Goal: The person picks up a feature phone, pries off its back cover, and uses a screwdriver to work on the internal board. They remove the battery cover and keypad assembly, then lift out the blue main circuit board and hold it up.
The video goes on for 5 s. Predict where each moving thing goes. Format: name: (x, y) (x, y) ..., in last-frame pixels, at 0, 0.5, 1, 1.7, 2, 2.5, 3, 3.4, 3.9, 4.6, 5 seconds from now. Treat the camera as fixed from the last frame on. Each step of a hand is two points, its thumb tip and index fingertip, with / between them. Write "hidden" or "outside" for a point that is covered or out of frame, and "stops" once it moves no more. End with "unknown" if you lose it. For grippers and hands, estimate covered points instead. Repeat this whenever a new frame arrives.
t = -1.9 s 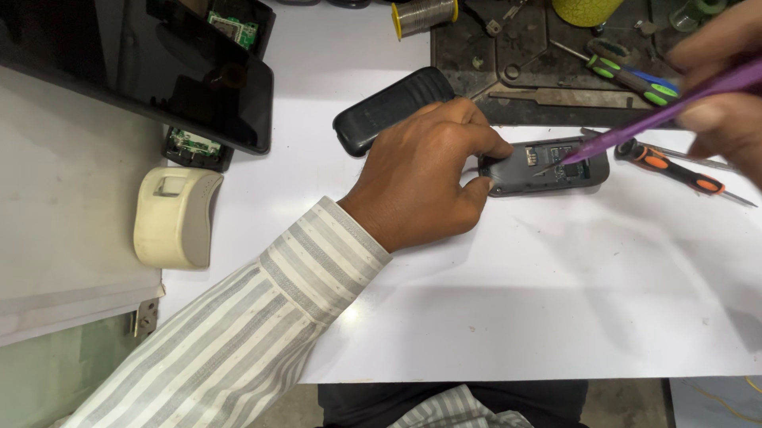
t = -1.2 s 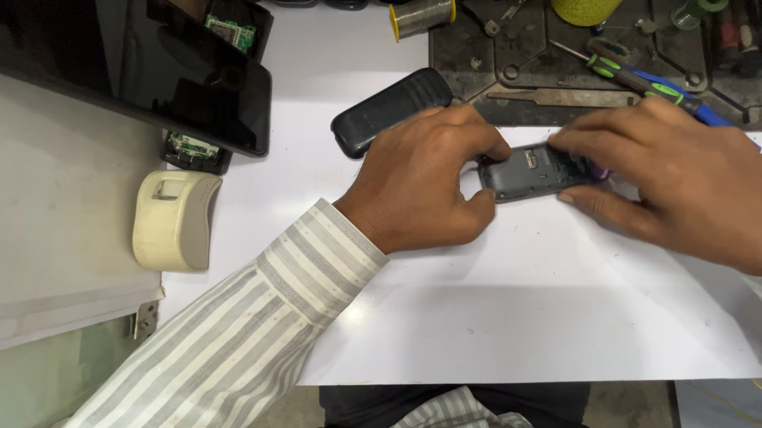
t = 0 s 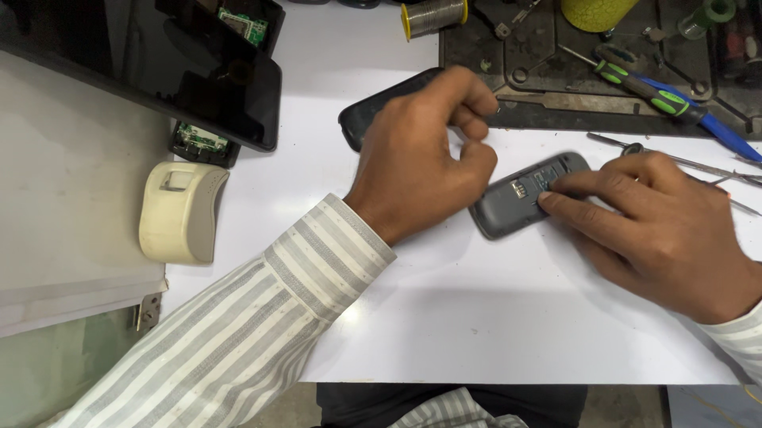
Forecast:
dark gray feature phone body: (530, 195) (522, 210) (494, 201) (487, 201) (488, 202) (483, 187) stops
purple precision screwdriver: hidden (596, 223) (640, 212) (574, 216) (574, 217) (613, 184) (608, 186) (591, 190) (576, 193) (593, 187) (616, 176)
left hand: (477, 143)/(483, 111) (488, 212)/(514, 188) (501, 237)/(505, 174) (498, 233)/(495, 183) (499, 231)/(496, 184) (493, 213)/(487, 170) (490, 212)/(484, 169) stops
right hand: (574, 220)/(552, 198) (568, 213)/(548, 181) outside outside/(693, 214) outside/(693, 214) (630, 136)/(651, 145) (631, 170)/(671, 181) (621, 201)/(641, 180) (601, 214)/(597, 174) (619, 199)/(612, 175) (606, 204)/(638, 154)

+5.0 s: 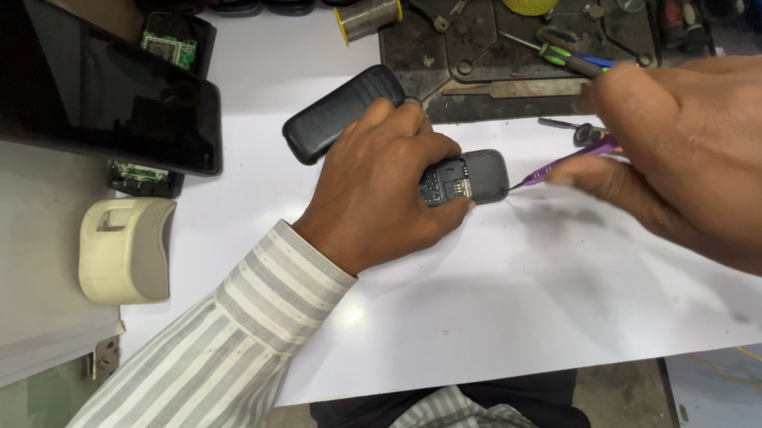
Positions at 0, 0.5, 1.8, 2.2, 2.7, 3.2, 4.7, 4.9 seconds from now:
purple precision screwdriver: (577, 156) (552, 173) (542, 174) (537, 181) (560, 169) (556, 164) (541, 176) (569, 157)
right hand: (571, 184)/(596, 131) (578, 182)/(574, 161) (566, 180)/(610, 167) (566, 184)/(599, 171) (547, 167)/(524, 143) (590, 157)/(604, 134) (608, 176)/(564, 168) (582, 186)/(562, 133)

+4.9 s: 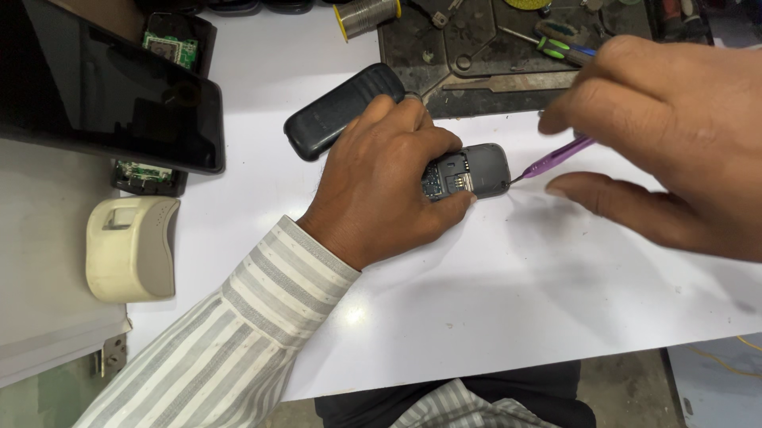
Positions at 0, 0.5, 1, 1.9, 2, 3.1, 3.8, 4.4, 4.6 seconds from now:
dark gray feature phone body: (449, 176) (450, 175) (450, 176) (465, 183) (473, 186) (454, 173) (444, 160) (434, 180) (434, 179)
purple precision screwdriver: (569, 150) (559, 161) (574, 149) (660, 124) (664, 122) (670, 126) (669, 128) (600, 151) (595, 151)
left hand: (462, 198)/(448, 162) (464, 198)/(448, 161) (461, 199)/(448, 159) (459, 190)/(471, 168) (456, 191)/(474, 174) (448, 180)/(466, 178) (448, 171)/(465, 124) (448, 211)/(449, 150) (450, 206)/(451, 148)
right hand: (583, 179)/(562, 126) (593, 165)/(568, 140) (598, 156)/(565, 130) (690, 123)/(710, 124) (706, 119)/(718, 132) outside/(718, 135) (702, 113)/(672, 144) (616, 141)/(636, 126) (625, 153)/(652, 119)

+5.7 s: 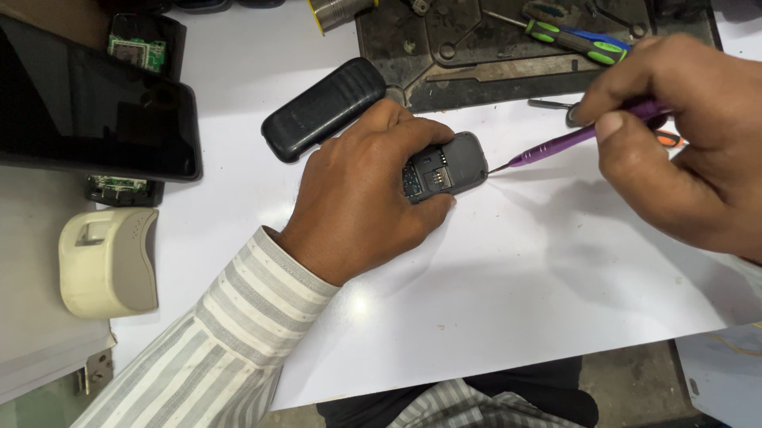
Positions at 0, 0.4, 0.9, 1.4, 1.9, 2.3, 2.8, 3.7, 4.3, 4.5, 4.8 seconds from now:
dark gray feature phone body: (426, 174) (426, 172) (427, 173) (442, 169) (430, 154) (439, 149) (418, 139) (439, 162) (446, 166) stops
purple precision screwdriver: (580, 136) (568, 139) (578, 143) (650, 124) (641, 102) (642, 103) (648, 76) (581, 125) (576, 145) (578, 147) (570, 141)
left hand: (440, 200)/(442, 141) (441, 199)/(443, 140) (440, 200)/(443, 139) (457, 195)/(452, 138) (430, 167)/(425, 173) (433, 167)/(440, 158) (418, 164)/(423, 114) (434, 130)/(476, 152) (438, 147)/(477, 150) (445, 154)/(478, 141) (444, 161)/(472, 144)
right hand: (615, 124)/(611, 102) (574, 149)/(585, 125) (588, 168)/(589, 125) (610, 138)/(623, 128) (653, 90)/(657, 97) (675, 80)/(659, 108) (620, 84)/(612, 102) (515, 146)/(518, 128) (501, 157)/(512, 135) (501, 153)/(514, 139) (502, 156)/(507, 145)

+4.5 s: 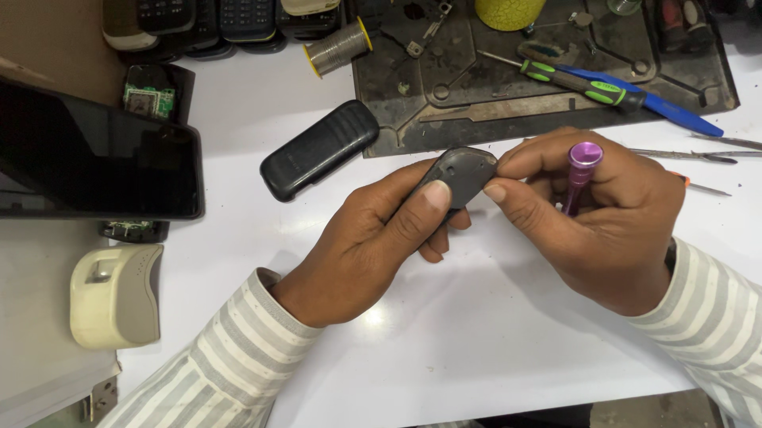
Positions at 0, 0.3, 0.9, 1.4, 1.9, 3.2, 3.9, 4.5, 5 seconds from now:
dark gray feature phone body: (443, 202) (442, 203) (441, 200) (330, 128) (369, 125) (435, 208) (442, 219) (464, 198) (466, 201)
purple precision screwdriver: (577, 184) (569, 178) (559, 170) (515, 132) (505, 88) (615, 107) (599, 169) (607, 139) (571, 175)
left hand: (437, 194)/(477, 174) (437, 199)/(471, 176) (429, 183)/(470, 185) (293, 95)/(360, 108) (340, 93)/(387, 105) (462, 228)/(448, 201) (456, 226)/(447, 169) (441, 201)/(437, 133) (435, 247)/(428, 177)
right hand: (500, 187)/(512, 173) (500, 190)/(505, 180) (511, 188)/(515, 187) (480, 157)/(495, 151) (473, 103)/(486, 97) (679, 81)/(638, 92) (634, 185)/(616, 133) (671, 130)/(641, 118) (571, 190)/(585, 140)

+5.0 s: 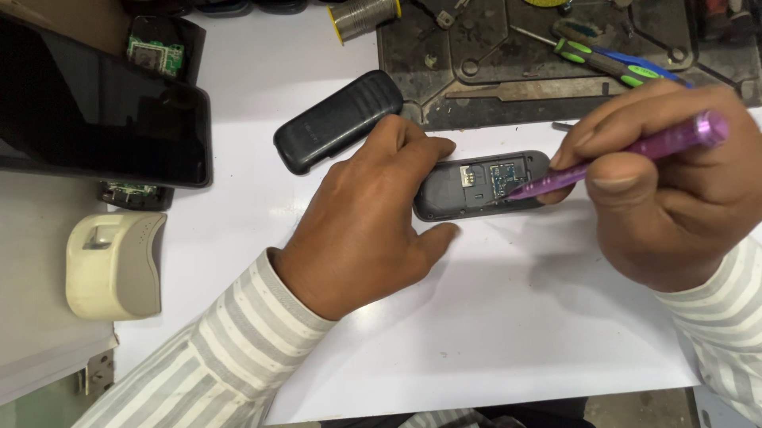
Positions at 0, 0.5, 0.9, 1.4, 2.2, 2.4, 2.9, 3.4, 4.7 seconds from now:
dark gray feature phone body: (482, 187) (482, 185) (484, 185) (498, 178) (507, 171) (504, 172) (508, 168) (509, 166) (486, 176)
purple precision screwdriver: (601, 163) (575, 177) (561, 188) (549, 182) (532, 191) (546, 175) (518, 188) (522, 187) (496, 191)
left hand: (447, 232)/(444, 160) (451, 227)/(451, 167) (451, 223)/(452, 167) (459, 213)/(459, 163) (463, 205)/(464, 167) (460, 204)/(461, 166) (468, 201)/(470, 164) (476, 194)/(475, 162) (451, 207)/(449, 164)
right hand: (604, 177)/(618, 127) (556, 194)/(568, 146) (524, 200)/(550, 164) (515, 199)/(565, 157) (567, 195)/(577, 175) (571, 174)/(586, 154) (543, 176)/(595, 182) (572, 192)/(559, 179) (523, 187)/(535, 154)

